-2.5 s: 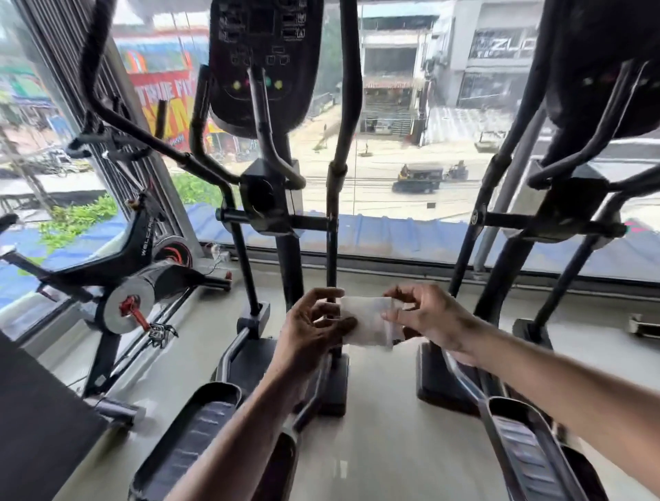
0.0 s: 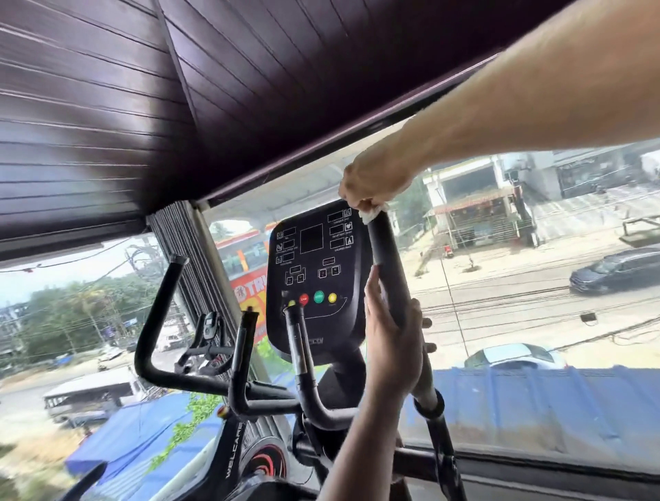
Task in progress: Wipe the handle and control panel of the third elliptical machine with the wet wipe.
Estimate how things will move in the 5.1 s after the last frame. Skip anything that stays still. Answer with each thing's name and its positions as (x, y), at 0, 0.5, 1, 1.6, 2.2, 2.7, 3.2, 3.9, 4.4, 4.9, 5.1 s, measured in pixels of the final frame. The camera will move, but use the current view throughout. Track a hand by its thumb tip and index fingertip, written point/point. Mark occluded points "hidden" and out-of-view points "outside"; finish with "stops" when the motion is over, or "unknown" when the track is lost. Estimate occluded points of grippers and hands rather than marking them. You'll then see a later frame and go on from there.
white wet wipe: hidden (369, 198) (373, 206) (371, 206) (359, 205) (383, 242) (397, 273) (380, 252) (369, 235) (373, 263) (361, 226)

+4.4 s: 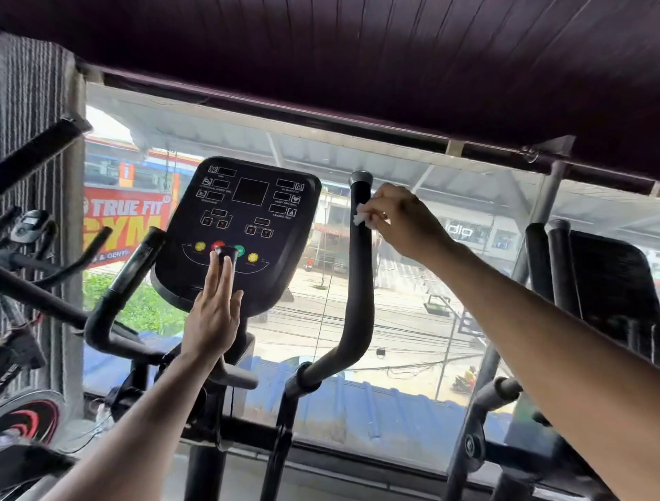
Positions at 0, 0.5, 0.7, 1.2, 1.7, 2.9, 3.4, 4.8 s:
white wet wipe: (360, 217) (356, 242) (352, 206) (364, 238) (356, 216) (352, 211) (353, 214) (370, 193)
left hand: (239, 291)/(226, 257) (236, 297)/(227, 261) (238, 300)/(233, 264) (251, 303)/(243, 271) (293, 286)/(290, 253) (371, 306)/(350, 265) (365, 316)/(350, 277) (365, 322)/(351, 286)
right hand: (372, 218)/(363, 216) (365, 230)/(357, 230) (359, 204)/(353, 207) (369, 236)/(362, 232) (366, 220)/(358, 220) (362, 209)/(356, 211) (359, 207)/(353, 210) (366, 203)/(362, 195)

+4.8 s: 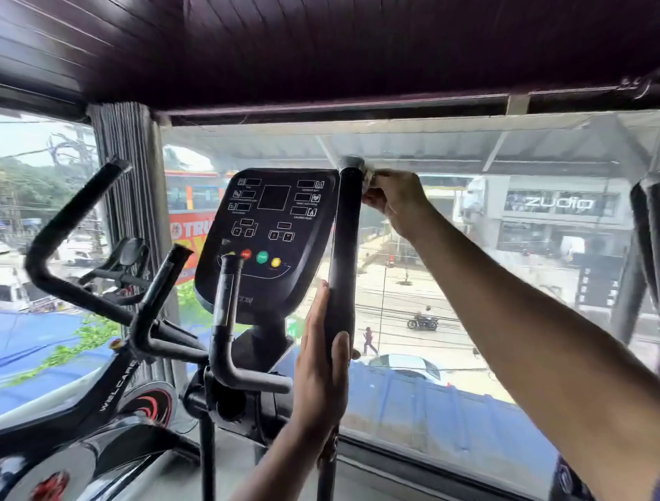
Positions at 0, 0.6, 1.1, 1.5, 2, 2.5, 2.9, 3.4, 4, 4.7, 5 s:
white wet wipe: (367, 179) (357, 209) (366, 198) (364, 204) (357, 227) (358, 233) (358, 238) (360, 254) (359, 286) (342, 290) (331, 289)
left hand: (338, 330)/(325, 288) (345, 325)/(330, 282) (348, 315)/(335, 271) (358, 311)/(339, 270) (358, 312)/(336, 272) (351, 316)/(328, 279) (349, 321)/(326, 283) (345, 330)/(328, 289) (350, 213)/(361, 186) (352, 206)/(368, 197) (349, 194)/(371, 184)
right hand: (364, 191)/(359, 183) (349, 216)/(352, 215) (363, 192)/(366, 195) (361, 202)/(367, 198) (352, 234)/(350, 231) (332, 237)/(324, 228) (354, 237)/(354, 241) (356, 253)/(358, 255) (371, 289)/(361, 282) (355, 285)/(338, 281) (343, 298)/(329, 292)

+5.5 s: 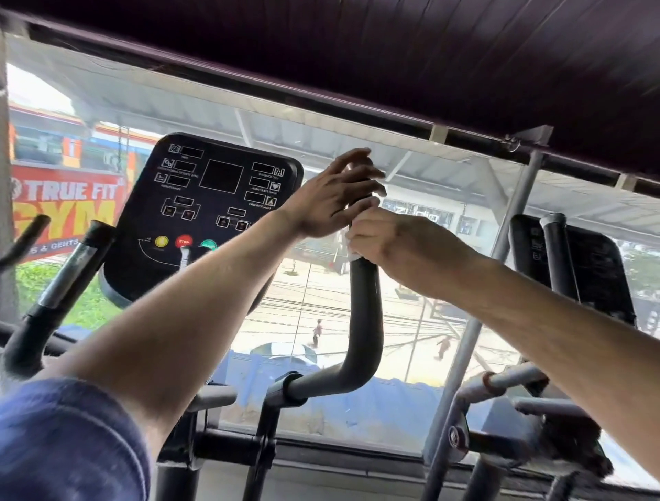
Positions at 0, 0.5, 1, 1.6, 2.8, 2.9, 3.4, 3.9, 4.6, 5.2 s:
white wet wipe: (351, 249) (342, 299) (340, 365) (341, 373) (354, 378) (343, 390) (339, 366) (348, 376) (362, 391) (325, 394)
left hand: (373, 196)/(378, 192) (373, 197)/(371, 203) (374, 202)/(378, 204) (373, 243)/(382, 233) (380, 310)/(372, 266) (374, 310)/(370, 267) (368, 310)/(365, 270) stops
right hand: (376, 250)/(365, 260) (362, 293)/(355, 305) (352, 372)/(344, 382) (358, 392)/(345, 382) (362, 385)/(357, 370) (345, 386)/(343, 375) (348, 381)/(345, 364) (308, 394)/(301, 378) (368, 372)/(360, 350) (306, 398)/(301, 379)

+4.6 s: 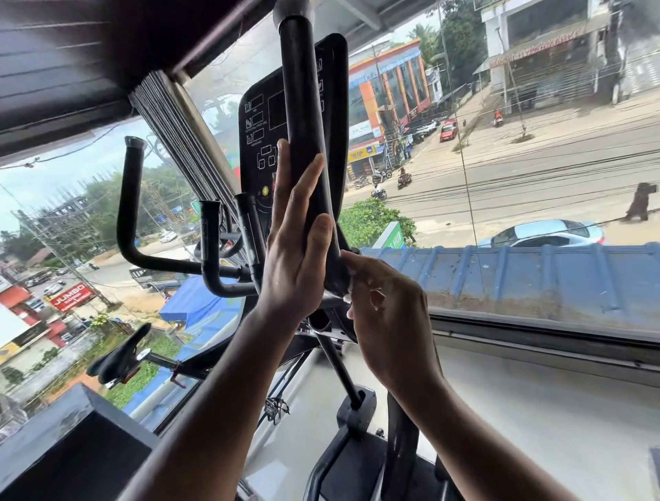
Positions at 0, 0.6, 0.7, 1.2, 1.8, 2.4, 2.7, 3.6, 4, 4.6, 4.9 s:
white wet wipe: (346, 296) (376, 295) (381, 295) (394, 295) (385, 300) (341, 297) (346, 296) (372, 295) (339, 293) (380, 302) (390, 295)
left hand: (321, 211)/(316, 163) (321, 210)/(316, 164) (322, 209)/(317, 162) (336, 208)/(342, 130) (333, 185)/(345, 128) (327, 181)/(346, 130) (327, 179)/(346, 128) (329, 180)/(350, 134) (322, 180)/(348, 132) (315, 203)/(326, 153) (277, 276)/(271, 222)
right hand: (357, 276)/(342, 254) (402, 296)/(391, 279) (403, 293)/(397, 279) (393, 294)/(401, 296) (377, 302)/(388, 296) (332, 302)/(341, 290) (338, 298)/(353, 289) (368, 300)/(370, 287) (326, 299)/(333, 285) (378, 305)/(377, 298) (389, 282)/(390, 284)

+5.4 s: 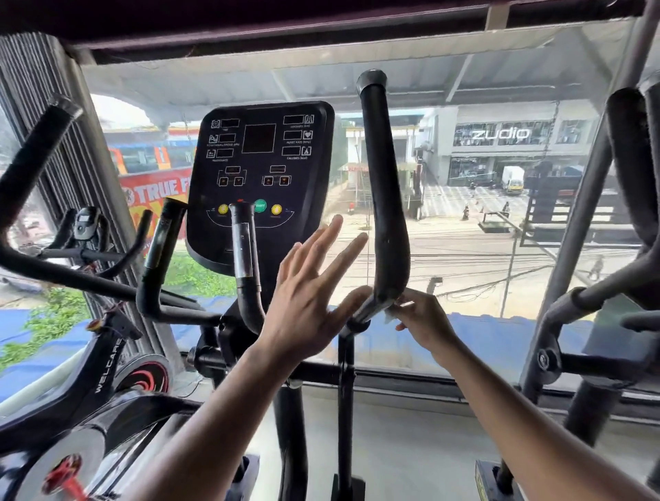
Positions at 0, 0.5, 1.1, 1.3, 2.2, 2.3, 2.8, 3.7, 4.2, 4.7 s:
white wet wipe: (393, 311) (395, 327) (372, 306) (372, 300) (352, 305) (354, 308) (363, 296) (369, 288) (360, 299) (351, 309)
left hand: (369, 281)/(362, 229) (399, 263)/(375, 224) (396, 335)/(362, 316) (399, 331)/(359, 317) (367, 322)/(359, 324) (366, 328)/(359, 327) (372, 296)/(377, 299) (356, 257)/(357, 212) (364, 263)/(345, 240) (364, 272)/(343, 247)
right hand: (386, 303)/(387, 305) (395, 323)/(392, 323) (377, 303)/(374, 301) (377, 298)/(373, 295) (354, 301)/(356, 303) (355, 304)/(358, 306) (364, 293)/(368, 299) (365, 292)/(374, 290) (355, 300)/(364, 298) (345, 315)/(355, 303)

